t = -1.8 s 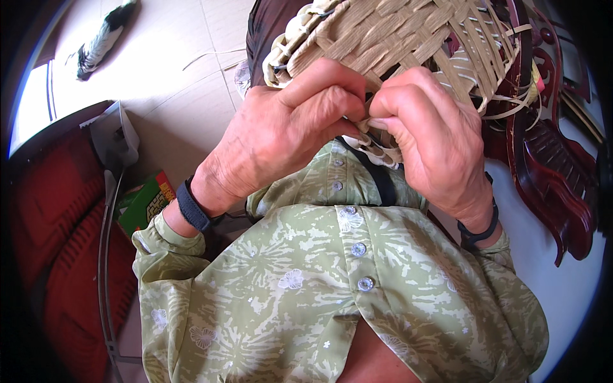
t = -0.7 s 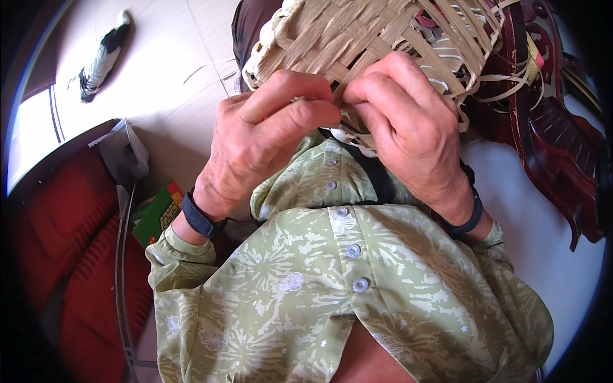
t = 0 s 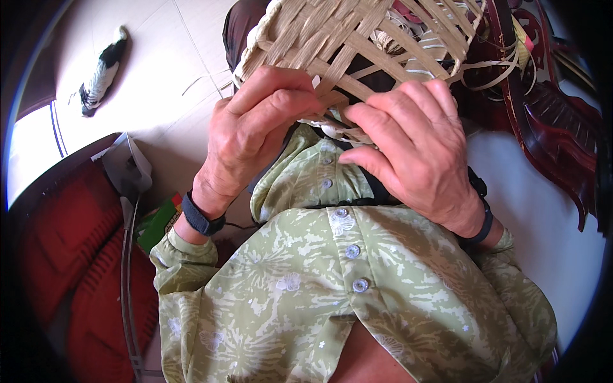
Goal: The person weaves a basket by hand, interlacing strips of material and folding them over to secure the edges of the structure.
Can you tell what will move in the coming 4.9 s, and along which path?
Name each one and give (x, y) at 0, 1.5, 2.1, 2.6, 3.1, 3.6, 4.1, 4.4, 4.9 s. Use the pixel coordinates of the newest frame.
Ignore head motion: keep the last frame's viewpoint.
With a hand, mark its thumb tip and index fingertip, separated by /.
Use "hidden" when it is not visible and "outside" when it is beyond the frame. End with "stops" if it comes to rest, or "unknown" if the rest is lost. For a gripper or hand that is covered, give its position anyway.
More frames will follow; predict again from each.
woven tan basket: (359, 43) (362, 72) (357, 71) (362, 69) (357, 71) (370, 69) (353, 77) (351, 92) (352, 63)
long tan weaving strip: (333, 101) (332, 153) (320, 163) (327, 171) (309, 175) (381, 164) (309, 207) (327, 192) (376, 184)
left hand: (287, 106)/(313, 100) (296, 94)/(315, 95) (296, 93)/(319, 91) (298, 96)/(315, 95) (295, 93)/(316, 92) (299, 87)/(312, 84) (300, 85)/(307, 82) (302, 92)/(306, 90) (296, 88)/(300, 84)
right hand: (359, 147)/(367, 126) (336, 196)/(350, 150) (346, 137)/(312, 118) (335, 138)/(308, 153) (309, 184)/(309, 163) (411, 230)/(440, 209) (362, 221)/(370, 219) (362, 193)/(365, 186) (426, 162)/(456, 163)

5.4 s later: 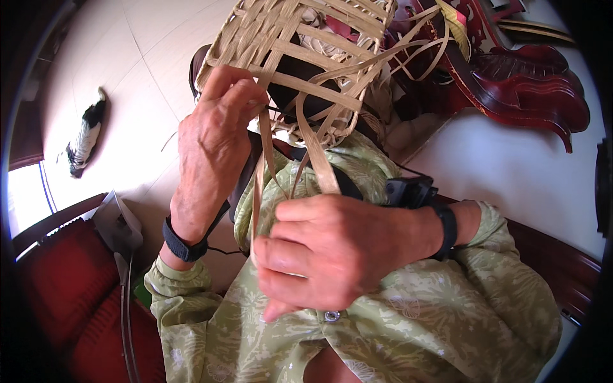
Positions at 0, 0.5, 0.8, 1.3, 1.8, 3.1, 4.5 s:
woven tan basket: (302, 53) (289, 47) (284, 47) (289, 52) (289, 44) (290, 58) (288, 54)
long tan weaving strip: (321, 168) (340, 167) (349, 165) (282, 209) (334, 128) (295, 142) (305, 126)
right hand: (273, 304)/(280, 264) (335, 109)/(295, 102) (331, 124)/(318, 104) (326, 216)/(377, 177) (479, 39)/outside (312, 157)/(301, 136) (312, 144)/(296, 116)

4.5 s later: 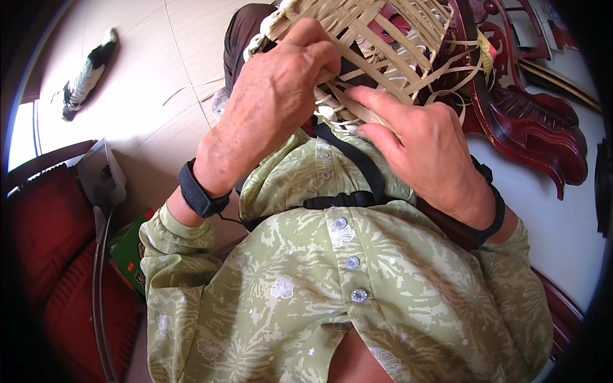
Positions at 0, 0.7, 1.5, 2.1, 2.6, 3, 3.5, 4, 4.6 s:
long tan weaving strip: (362, 110) (363, 84) (356, 80) (351, 87) (354, 80) (346, 80) (352, 81) (358, 82) (367, 89)
left hand: (322, 74)/(326, 66) (320, 73)/(327, 68) (325, 96)/(333, 79) (341, 118)/(330, 110) (342, 87)/(339, 99) (367, 92)/(354, 87) (361, 87)/(354, 87) (350, 83)/(347, 87) (343, 81)/(346, 84)
right hand: (365, 128)/(358, 98) (383, 87)/(395, 74) (373, 71)/(387, 71) (369, 74)/(385, 74) (366, 69)/(376, 69) (361, 64)/(370, 63) (370, 67)/(379, 67) (368, 75)/(377, 74) (382, 78)/(374, 87)

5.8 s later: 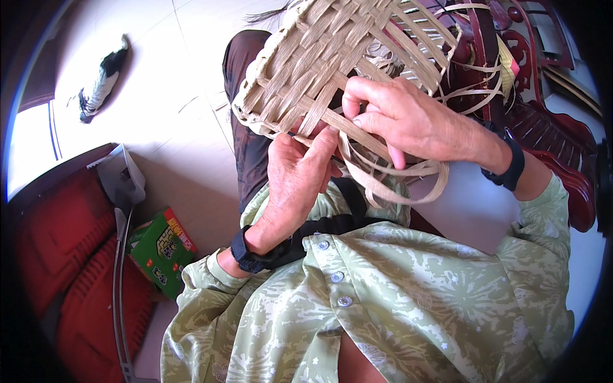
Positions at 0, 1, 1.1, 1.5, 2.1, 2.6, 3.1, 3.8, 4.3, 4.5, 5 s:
long tan weaving strip: (383, 190) (383, 193) (383, 201) (353, 174) (354, 98) (351, 87) (385, 77) (363, 114) (398, 82) (345, 118) (388, 69)
left hand: (332, 128)/(337, 128) (330, 129)/(338, 130) (329, 136)/(337, 137) (321, 136)/(329, 132) (323, 132)/(330, 123) (318, 129)/(327, 137) (320, 130)/(325, 137) (317, 129)/(322, 129) (315, 133)/(318, 135) (319, 130)/(324, 133) (319, 133)/(324, 133)
right hand: (359, 118)/(363, 121) (368, 130)/(370, 130) (377, 139)/(381, 132) (369, 139)/(372, 128) (372, 63)/(377, 77) (375, 45)/(372, 53) (444, 9)/(433, 23) (393, 102)/(383, 90) outside (370, 123)/(361, 115) outside

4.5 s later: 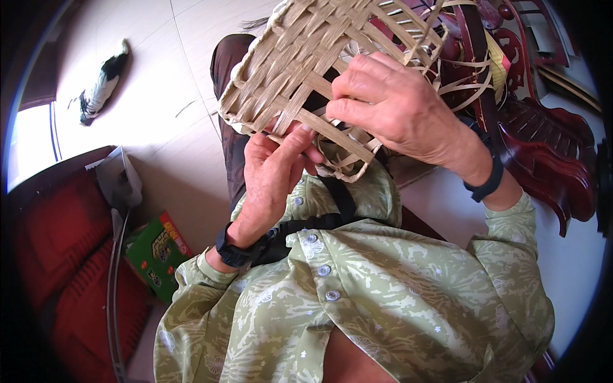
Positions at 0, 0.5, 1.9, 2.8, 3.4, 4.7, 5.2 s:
woven tan basket: (329, 71) (330, 72) (313, 68) (314, 71) (324, 70) (324, 64) (329, 63)
long tan weaving strip: (328, 111) (375, 69) (320, 97) (337, 89) (333, 96) (334, 87) (358, 89)
left hand: (304, 125)/(310, 129) (305, 129)/(310, 129) (317, 133)/(315, 131) (303, 138)/(316, 137) (298, 128)/(312, 139) (315, 110)/(328, 117) (315, 113)/(326, 119)
right hand: (353, 116)/(343, 108) outside (339, 85)/(338, 79) (363, 68)/(366, 59) (362, 70)/(367, 67) (349, 64)/(357, 58) (409, 68)/(415, 63)

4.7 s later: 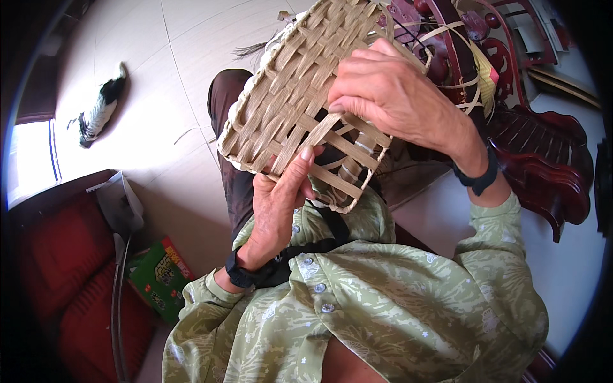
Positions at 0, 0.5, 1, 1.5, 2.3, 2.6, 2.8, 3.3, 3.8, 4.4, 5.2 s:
long tan weaving strip: (324, 127) (346, 128) (357, 118) (337, 131) (330, 125) (333, 134) (339, 135) (338, 134) (343, 135) (344, 128) (342, 129)
right hand: (336, 107)/(344, 98) (393, 106)/(399, 99) (437, 56)/(436, 60) (371, 111)/(370, 98) (343, 111)/(347, 83) (362, 119)/(371, 111) (365, 128)/(377, 127) (369, 126)/(376, 124) (368, 130)/(383, 126) (375, 111)/(372, 106) (376, 116)/(384, 109)

